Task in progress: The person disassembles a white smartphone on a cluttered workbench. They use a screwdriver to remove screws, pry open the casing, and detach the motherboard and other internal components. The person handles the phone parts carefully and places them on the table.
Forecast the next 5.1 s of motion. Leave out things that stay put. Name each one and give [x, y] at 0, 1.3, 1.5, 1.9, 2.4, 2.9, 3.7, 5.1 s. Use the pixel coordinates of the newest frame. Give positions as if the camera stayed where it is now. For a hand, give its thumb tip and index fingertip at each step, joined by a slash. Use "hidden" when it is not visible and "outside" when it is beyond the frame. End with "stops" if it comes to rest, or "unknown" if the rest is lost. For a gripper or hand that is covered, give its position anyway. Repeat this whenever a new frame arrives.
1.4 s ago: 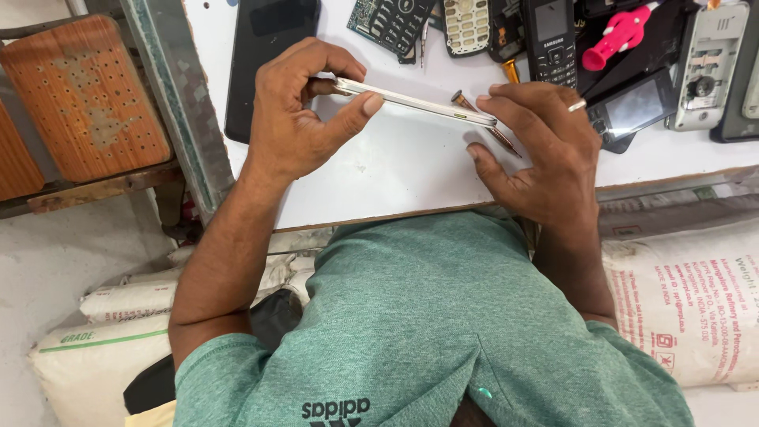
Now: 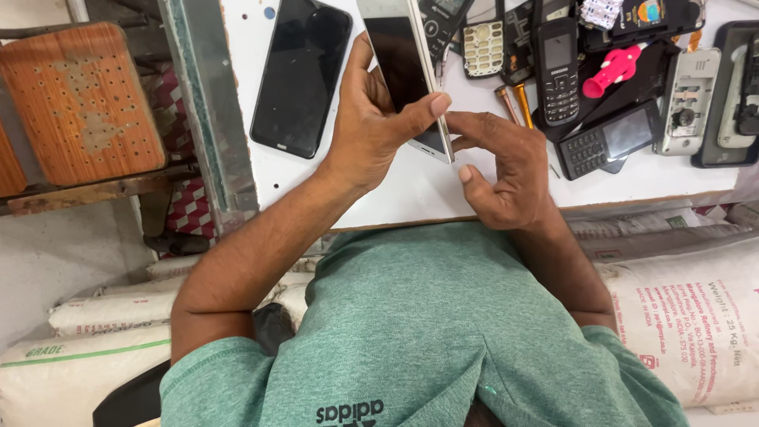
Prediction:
white smartphone (screen and chassis): [410, 74] [426, 96] [432, 98] [438, 102] [454, 114] [453, 105] [479, 128] [450, 117]
left hand: [440, 100]/[409, 37] [444, 111]/[422, 59] [449, 125]/[427, 65] [466, 153]/[436, 69] [479, 169]/[451, 76] [453, 143]/[443, 64] [441, 151]/[470, 76] [424, 164]/[460, 61]
right hand: [466, 164]/[447, 110] [468, 144]/[460, 101] [474, 137]/[467, 107] [482, 129]/[485, 59] [506, 84]/[499, 59] [513, 110]/[502, 70] [524, 115]/[489, 80] [499, 121]/[481, 58]

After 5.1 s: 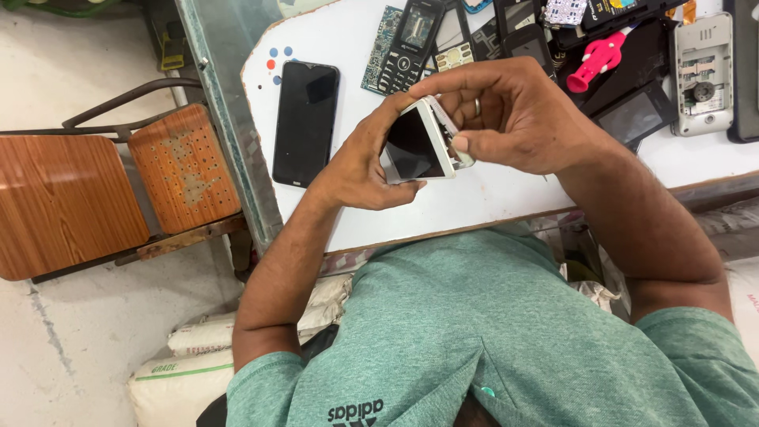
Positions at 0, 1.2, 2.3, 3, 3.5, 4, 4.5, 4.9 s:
white smartphone (screen and chassis): [417, 142] [373, 110] [377, 103] [372, 107] [385, 121] [403, 126] [405, 130] [415, 129]
white plastic rear phone frame: [449, 130] [387, 100] [383, 102] [381, 103] [405, 121] [430, 136] [431, 139] [439, 133]
left hand: [414, 185]/[422, 94] [408, 154]/[342, 50] [418, 131]/[320, 59] [435, 151]/[308, 78] [431, 168]/[336, 71] [438, 168]/[379, 78] [440, 166]/[379, 82] [435, 174]/[391, 77]
right hand: [453, 139]/[419, 93] [425, 174]/[430, 158] [429, 151]/[425, 149] [448, 143]/[434, 119] [442, 143]/[425, 98] [436, 119]/[425, 71] [440, 109]/[419, 80] [443, 113]/[428, 81]

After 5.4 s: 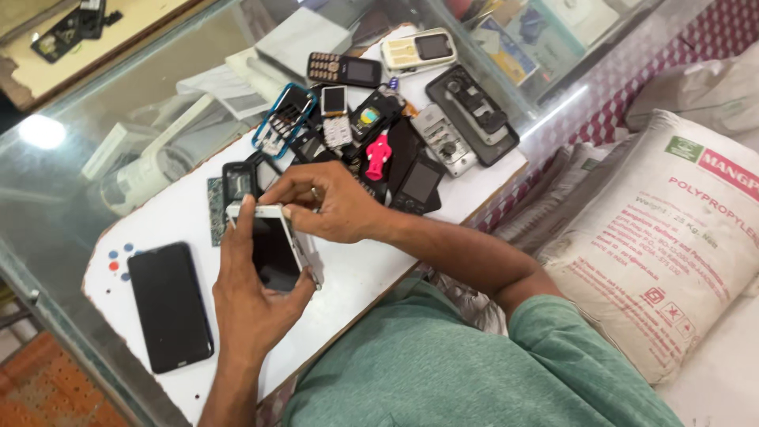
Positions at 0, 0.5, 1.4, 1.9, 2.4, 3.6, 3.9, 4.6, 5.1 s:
white smartphone (screen and chassis): [273, 247] [318, 196] [283, 215] [287, 224] [303, 228] [274, 238] [281, 223] [311, 232] [307, 234]
white plastic rear phone frame: [302, 249] [338, 201] [283, 207] [288, 214] [351, 209] [361, 206] [348, 237] [344, 250] [344, 250]
green phone motherboard: hidden hidden hidden hidden [290, 193] [260, 193] [262, 185] [299, 191] [301, 194]
left hand: [312, 272]/[248, 191] [334, 241]/[302, 158] [258, 238]/[251, 139] [265, 237]/[258, 142] [322, 249]/[284, 152] [187, 234]/[248, 157] [188, 222]/[250, 151] [274, 260]/[288, 166] [302, 269]/[282, 169]
right hand: [289, 211]/[267, 199] [350, 157]/[341, 161] [314, 220]/[288, 169] [329, 232]/[295, 185] [331, 183]/[305, 160] [373, 205]/[348, 172] [365, 233]/[350, 201] [326, 202]/[329, 196] [323, 202]/[329, 191]

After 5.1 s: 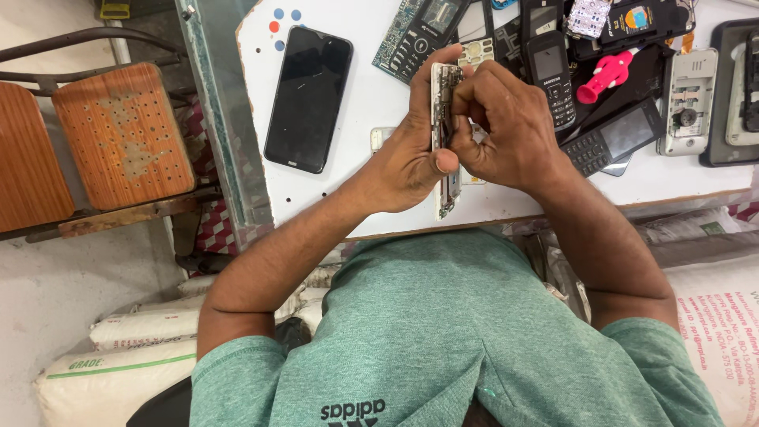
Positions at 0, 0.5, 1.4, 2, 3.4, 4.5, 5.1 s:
white smartphone (screen and chassis): [446, 138] [428, 164] [433, 144] [440, 123] [424, 135] [414, 120] [423, 125]
green phone motherboard: [447, 93] [452, 106] [448, 97] [448, 88] [449, 87] [432, 76] [442, 88]
left hand: [437, 171]/[441, 55] [421, 125]/[469, 89] [439, 147]/[463, 64] [462, 178]/[452, 46] [392, 93]/[464, 77] [362, 71]/[450, 50] [361, 89]/[456, 45]
right hand: [454, 115]/[467, 105] [454, 130]/[461, 121] [436, 130]/[460, 115] [450, 106]/[459, 105] [445, 109]/[453, 109] [480, 82]/[491, 68] [438, 130]/[473, 64]

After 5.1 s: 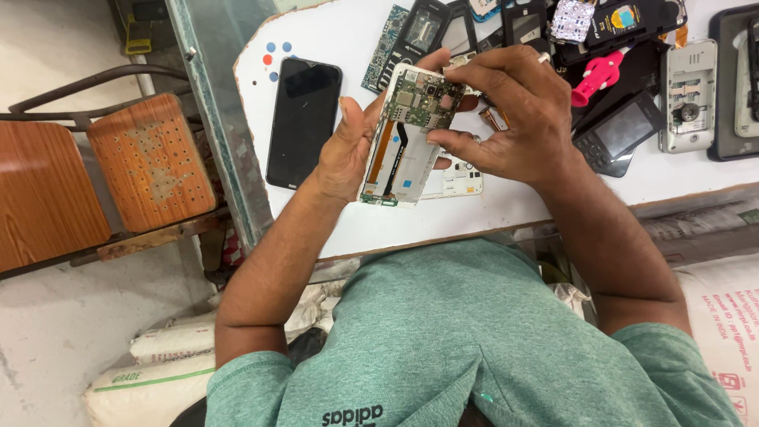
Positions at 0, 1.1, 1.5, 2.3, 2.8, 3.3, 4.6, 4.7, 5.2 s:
white smartphone (screen and chassis): [409, 136] [415, 140] [414, 141] [421, 163] [416, 156] [420, 148] [417, 135] stops
green phone motherboard: [426, 100] [428, 103] [429, 106] [451, 126] [454, 125] [449, 126] [427, 93] [426, 93] [431, 99]
left hand: [343, 109]/[438, 57] [371, 94]/[451, 91] [373, 95]/[450, 97] [412, 123]/[447, 90] [416, 113]/[457, 111] [407, 107]/[458, 99] [413, 100]/[420, 55] [412, 100]/[420, 56] [424, 106]/[434, 61]
right hand: [427, 139]/[453, 75] [427, 132]/[446, 82] [427, 130]/[445, 91] [425, 152]/[460, 100] [431, 139]/[459, 97] [462, 115]/[470, 111] [465, 94]/[459, 98] [464, 95]/[454, 97] [468, 103]/[465, 105]

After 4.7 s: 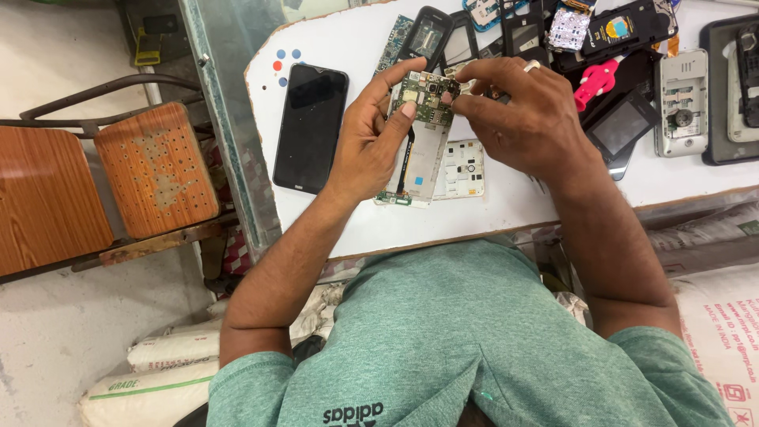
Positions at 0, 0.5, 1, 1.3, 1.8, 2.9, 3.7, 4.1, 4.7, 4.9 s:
white smartphone (screen and chassis): [417, 140] [420, 142] [422, 138] [421, 132] [416, 132] [421, 147] [427, 135] [426, 138] [425, 105] [432, 114]
green phone motherboard: [427, 100] [432, 105] [435, 98] [434, 98] [423, 97] [429, 106] [432, 100] [440, 99] [422, 140] [428, 144]
left hand: [413, 106]/[420, 64] [425, 111]/[434, 69] [418, 109]/[424, 63] [426, 112]/[424, 96] [408, 101]/[405, 105] [403, 103]/[407, 103] [402, 101]/[403, 104] [421, 108]/[423, 96] [420, 116]/[409, 60] [421, 125]/[421, 70]
right hand: [463, 101]/[454, 103] [467, 109]/[464, 111] [455, 116]/[467, 76] [457, 111]/[465, 78] [458, 101]/[458, 78] [461, 122]/[465, 109] [467, 106]/[473, 85] [448, 113]/[458, 81] [439, 157]/[442, 139] [437, 121]/[438, 119]

